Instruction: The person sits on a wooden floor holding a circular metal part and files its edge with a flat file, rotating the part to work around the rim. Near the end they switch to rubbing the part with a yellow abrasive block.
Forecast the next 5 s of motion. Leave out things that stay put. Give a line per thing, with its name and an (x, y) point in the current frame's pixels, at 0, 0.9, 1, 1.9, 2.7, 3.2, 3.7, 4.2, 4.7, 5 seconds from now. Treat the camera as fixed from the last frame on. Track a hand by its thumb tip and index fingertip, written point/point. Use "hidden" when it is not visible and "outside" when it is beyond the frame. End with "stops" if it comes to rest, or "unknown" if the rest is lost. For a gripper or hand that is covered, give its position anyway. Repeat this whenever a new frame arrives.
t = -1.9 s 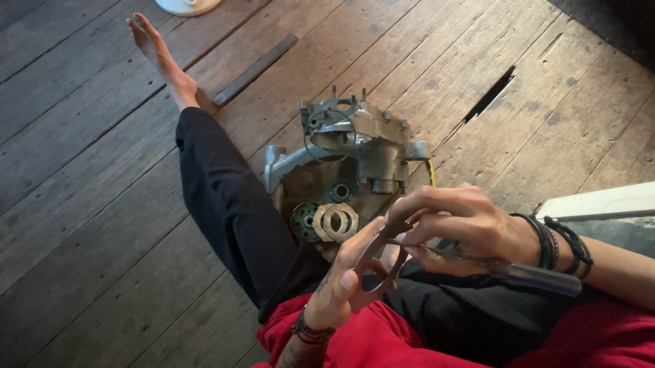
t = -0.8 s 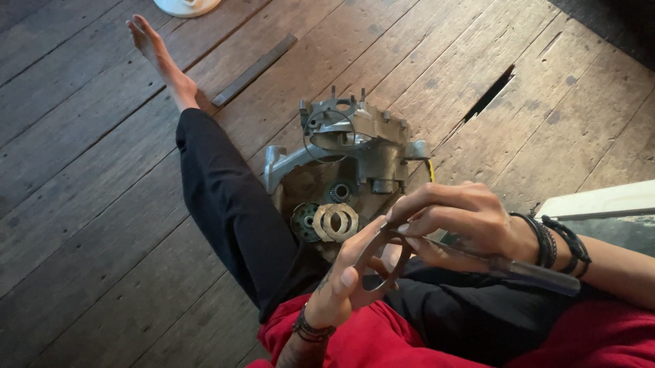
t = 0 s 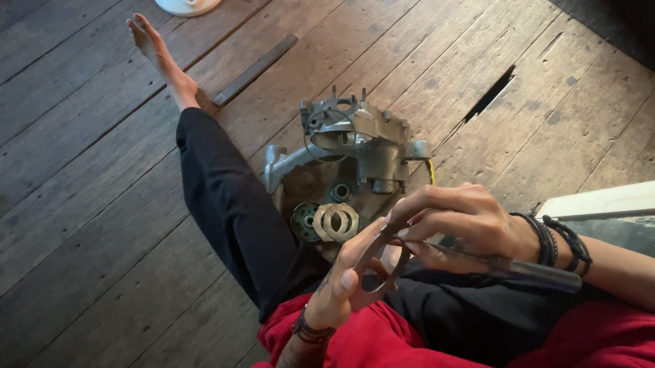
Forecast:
thin file with blue handle: (494, 263) (491, 264) (491, 264) (491, 263) (487, 259) (481, 267) (484, 259) (497, 259) stops
left hand: (355, 268)/(407, 216) (352, 269)/(411, 216) (355, 270)/(409, 216) (354, 271)/(409, 216) (356, 280)/(411, 219) (358, 280)/(404, 210) (346, 278)/(401, 210) (340, 281)/(390, 211) (345, 279)/(395, 205) (346, 280)/(400, 200)

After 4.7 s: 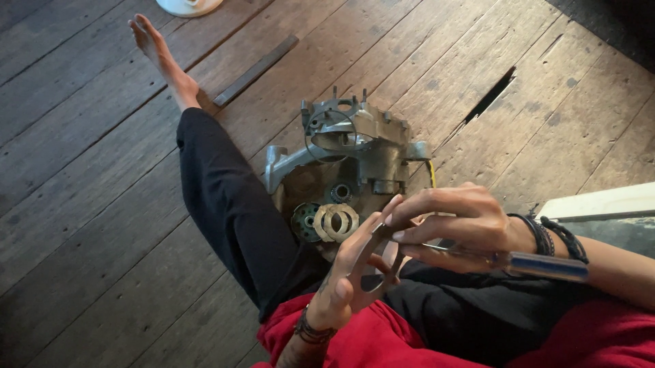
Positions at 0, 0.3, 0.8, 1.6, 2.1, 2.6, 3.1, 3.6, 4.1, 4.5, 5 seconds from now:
left hand: (345, 278)/(395, 205) (346, 280)/(400, 200) (348, 276)/(402, 201) (346, 277)/(400, 203) (348, 280)/(400, 201) (349, 282)/(406, 212) (348, 284)/(407, 216) (351, 282)/(406, 213) (356, 277)/(407, 213) (353, 278)/(405, 210) (348, 277)/(402, 207)

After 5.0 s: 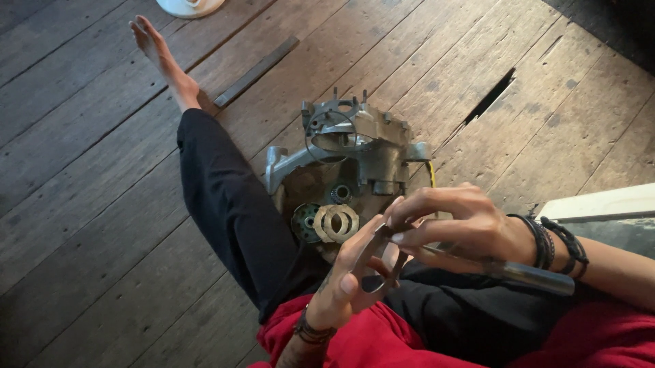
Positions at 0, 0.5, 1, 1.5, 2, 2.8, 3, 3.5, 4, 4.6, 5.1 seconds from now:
toothed metal clutch ring: (378, 264) (378, 262) (379, 265) (378, 262) (311, 147) (362, 114) (403, 132) (401, 140) (415, 131) (411, 136) (413, 155)
thin file with blue handle: hidden hidden hidden hidden (357, 231) (351, 216) (365, 199) (372, 187) hidden hidden hidden
yellow-handled brush: (432, 176) (432, 176) (432, 176) (432, 176) (432, 176) (432, 176) (432, 176) (432, 176) (439, 106) (445, 38) (496, 40)
left hand: (350, 276)/(404, 207) (352, 273)/(401, 203) (354, 277)/(406, 214) (355, 278)/(393, 235) (279, 125)/(357, 92) (328, 73)/(395, 78) (363, 85)/(425, 110) (371, 111)/(422, 112) (390, 103)/(436, 109) (386, 108)/(424, 114) (391, 127)/(437, 133)
right hand: (408, 249)/(406, 246) (404, 242)/(405, 239) (407, 247)/(406, 244) (413, 248)/(410, 240) (396, 224)/(389, 222) (375, 252)/(377, 246) (385, 236)/(374, 225) (437, 189)/(442, 184) (433, 181)/(436, 173) (441, 129)/(441, 117) (497, 80)/(486, 67)

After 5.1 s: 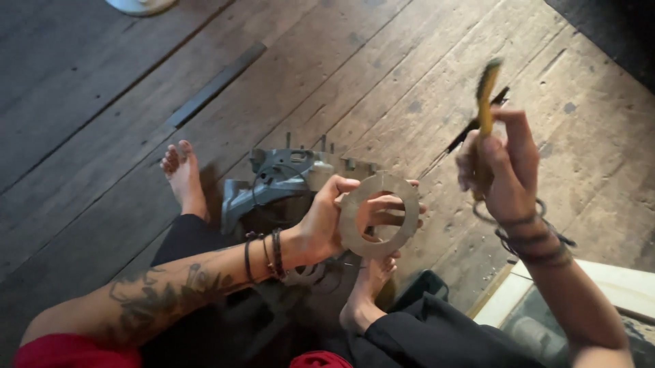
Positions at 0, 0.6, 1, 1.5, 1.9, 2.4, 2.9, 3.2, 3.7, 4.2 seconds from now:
toothed metal clutch ring: (380, 216) (373, 244) (362, 247) (361, 249) (362, 255) (358, 261) (356, 269) (388, 243) (487, 200) (439, 217)
yellow-handled brush: (485, 121) (467, 241) (480, 309) (381, 294) (348, 312) (406, 316) (439, 288) (511, 355) (645, 159) (520, 192)
left hand: (356, 183)/(412, 187) (345, 191)/(401, 227) (339, 197)/(396, 233) (341, 204)/(395, 230) (344, 215)/(400, 228) (341, 222)/(400, 247) (350, 233)/(391, 254) (349, 190)/(407, 207) (447, 176)/(508, 159) (407, 201)/(452, 182)
right hand: (488, 139)/(477, 119) (429, 199)/(428, 189) (418, 213)/(417, 210) (403, 234)/(408, 230) (405, 250)/(405, 239) (405, 222)/(415, 212) (388, 242)/(405, 236) (423, 194)/(434, 179) (574, 153)/(595, 122) (509, 199)/(526, 177)

